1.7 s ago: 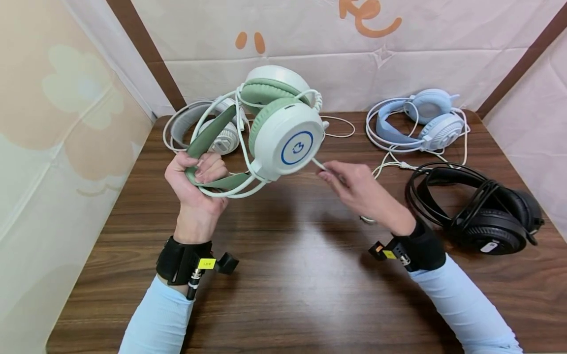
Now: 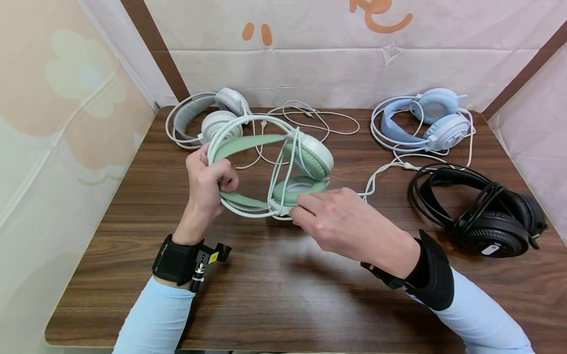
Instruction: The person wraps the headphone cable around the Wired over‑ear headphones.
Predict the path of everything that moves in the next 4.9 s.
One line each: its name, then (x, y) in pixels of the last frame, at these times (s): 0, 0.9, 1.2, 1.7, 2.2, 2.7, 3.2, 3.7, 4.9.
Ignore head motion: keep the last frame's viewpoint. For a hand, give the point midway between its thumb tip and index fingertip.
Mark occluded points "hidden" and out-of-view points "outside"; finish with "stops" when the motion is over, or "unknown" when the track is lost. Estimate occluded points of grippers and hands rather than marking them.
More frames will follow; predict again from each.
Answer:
green and white headphones: (279, 169) (282, 207) (281, 218) (274, 215) (259, 194) (252, 168) (240, 147) (238, 141) (263, 174)
left hand: (214, 167) (219, 192) (209, 198) (191, 201) (171, 190) (169, 180) (162, 172) (162, 178) (200, 178)
right hand: (291, 218) (299, 189) (308, 175) (320, 155) (318, 163) (302, 185) (276, 207) (262, 222) (280, 198)

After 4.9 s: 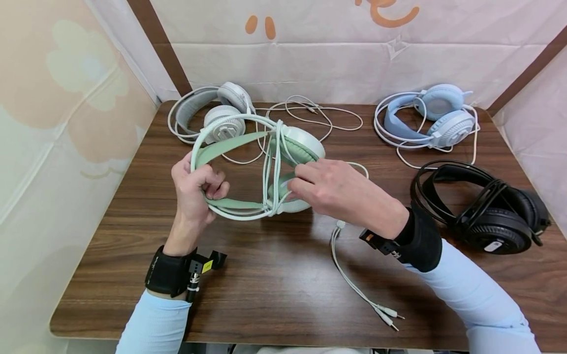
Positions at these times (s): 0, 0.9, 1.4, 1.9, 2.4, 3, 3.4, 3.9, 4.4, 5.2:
green and white headphones: (266, 169) (277, 195) (279, 201) (275, 198) (258, 171) (248, 150) (244, 150) (240, 153) (251, 167) (272, 187)
left hand: (203, 173) (211, 191) (204, 197) (191, 197) (174, 187) (168, 183) (165, 184) (168, 185) (181, 186) (197, 193)
right hand: (282, 193) (303, 142) (312, 129) (319, 133) (313, 154) (287, 207) (285, 205) (265, 231) (266, 227) (280, 201)

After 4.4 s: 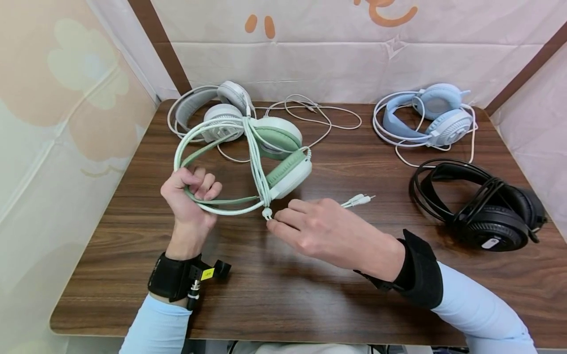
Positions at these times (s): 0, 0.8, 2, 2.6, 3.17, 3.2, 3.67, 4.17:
green and white headphones: (251, 165) (271, 185) (288, 194) (330, 200) (366, 188) stops
left hand: (181, 183) (197, 191) (212, 199) (248, 186) (205, 201) (205, 201) (206, 206) unknown
right hand: (266, 224) (280, 198) (291, 176) (335, 180) (365, 163) (366, 161) (435, 122) unknown

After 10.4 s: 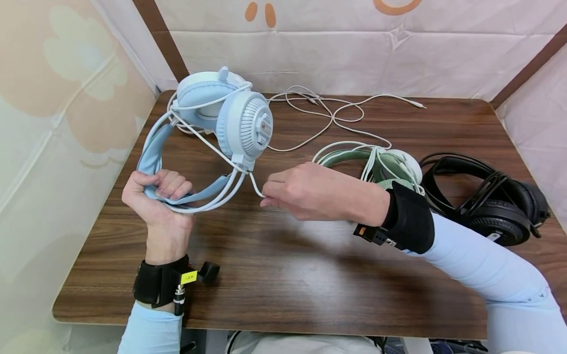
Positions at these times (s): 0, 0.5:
light blue headphones: (213, 138) (217, 151)

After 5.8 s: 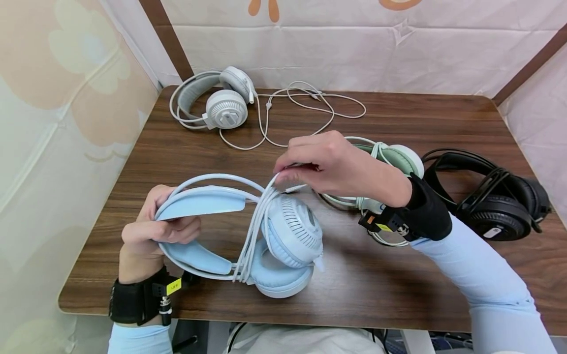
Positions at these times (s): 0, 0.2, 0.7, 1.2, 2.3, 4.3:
light blue headphones: (250, 236) (247, 236) (225, 173) (224, 146) (261, 173) (417, 114)
left hand: (171, 223) (154, 223) (141, 194) (151, 181) (194, 186) (194, 129)
right hand: (268, 181) (272, 170) (285, 172) (267, 212) (288, 190) (407, 118)

